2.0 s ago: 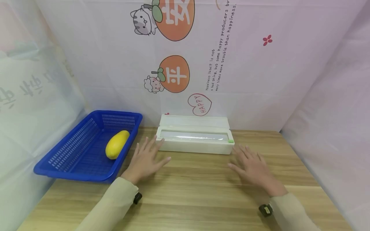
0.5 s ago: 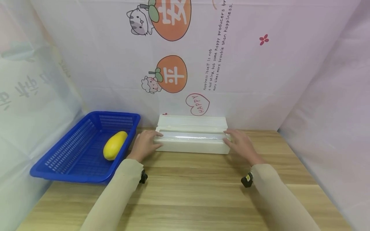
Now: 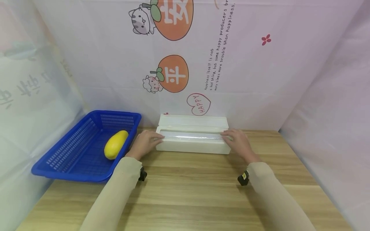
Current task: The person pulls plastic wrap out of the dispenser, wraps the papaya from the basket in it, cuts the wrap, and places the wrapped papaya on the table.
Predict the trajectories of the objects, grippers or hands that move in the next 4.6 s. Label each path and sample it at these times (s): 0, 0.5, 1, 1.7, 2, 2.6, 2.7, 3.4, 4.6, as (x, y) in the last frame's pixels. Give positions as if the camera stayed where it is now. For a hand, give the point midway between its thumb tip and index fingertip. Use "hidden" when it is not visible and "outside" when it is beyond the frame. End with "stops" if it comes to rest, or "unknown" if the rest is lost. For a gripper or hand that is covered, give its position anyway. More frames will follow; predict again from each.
clear plastic wrap: (193, 137) (192, 137) (192, 136) (193, 135) (193, 133) (193, 131) (193, 131) (193, 128) (195, 121)
left hand: (167, 139) (166, 136) (166, 132) (165, 128) (164, 126) (164, 122) (164, 121) (162, 115) (160, 103)
right hand: (225, 136) (226, 136) (227, 135) (229, 133) (229, 131) (232, 127) (232, 126) (235, 121) (241, 111)

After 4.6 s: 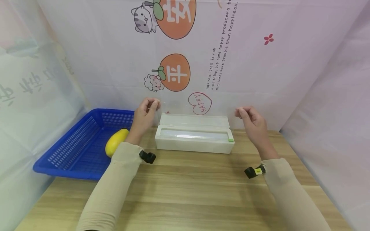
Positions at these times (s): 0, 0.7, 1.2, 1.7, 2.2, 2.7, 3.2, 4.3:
clear plastic wrap: (197, 121) (197, 117) (198, 113) (198, 110) (199, 107) (199, 110) (199, 115) (198, 139)
left hand: (161, 101) (160, 92) (159, 85) (157, 80) (156, 74) (156, 79) (154, 91) (159, 129)
right hand: (243, 110) (247, 103) (251, 96) (253, 89) (257, 83) (259, 89) (258, 101) (251, 134)

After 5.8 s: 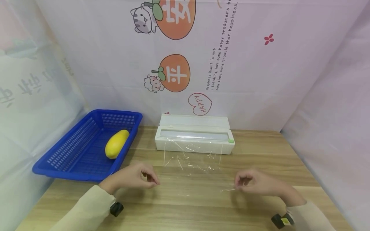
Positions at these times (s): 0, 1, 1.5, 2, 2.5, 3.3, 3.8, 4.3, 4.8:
clear plastic wrap: (195, 166) (196, 177) (197, 180) (196, 180) (196, 184) stops
left hand: (160, 184) (161, 203) (162, 203) (163, 202) (160, 180) (136, 122) (125, 125) (120, 136) (120, 138)
right hand: (241, 189) (235, 202) (229, 189) (233, 190) stops

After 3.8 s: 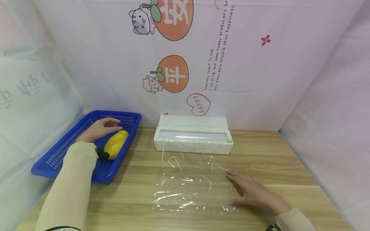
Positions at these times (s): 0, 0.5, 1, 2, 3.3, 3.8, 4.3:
yellow papaya: (116, 145) (116, 145) (116, 146) (119, 124) (172, 142) (190, 164) (198, 177)
left hand: (124, 126) (119, 136) (119, 139) (123, 117) (175, 141) (193, 163) (201, 175)

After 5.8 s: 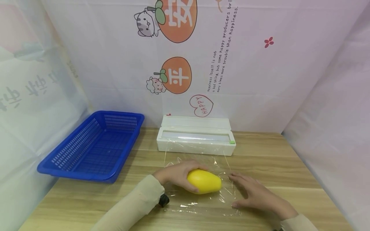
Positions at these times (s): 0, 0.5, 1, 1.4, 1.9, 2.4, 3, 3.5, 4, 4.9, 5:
clear plastic wrap: (198, 198) (198, 198) (198, 198) (198, 198) (198, 198) (199, 197) (198, 168) stops
left hand: (207, 180) (207, 181) (205, 180) (192, 174) (172, 197) (171, 211) (172, 204) (172, 194) (174, 190) (180, 177) (181, 176)
right hand: (234, 189) (235, 187) (236, 191) (235, 199) (236, 213) (237, 217) (237, 210) (238, 202) (239, 198) (234, 186) (232, 184)

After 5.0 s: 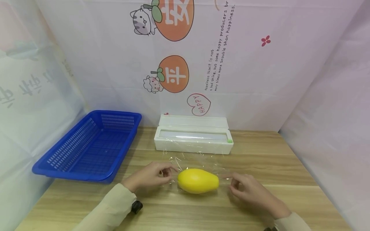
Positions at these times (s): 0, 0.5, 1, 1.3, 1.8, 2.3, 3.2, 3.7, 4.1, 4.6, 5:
yellow papaya: (198, 181) (198, 179) (199, 175) (199, 171) (199, 167) stops
clear plastic wrap: (195, 166) (195, 164) (195, 161) (195, 159) (195, 156) stops
left hand: (179, 175) (180, 173) (182, 166) (183, 163) (182, 160) (188, 155) (199, 166) (197, 165) stops
right hand: (230, 183) (226, 179) (226, 173) (225, 170) (223, 166) (222, 166) (233, 159) (209, 166) (209, 171) (208, 171) (209, 166)

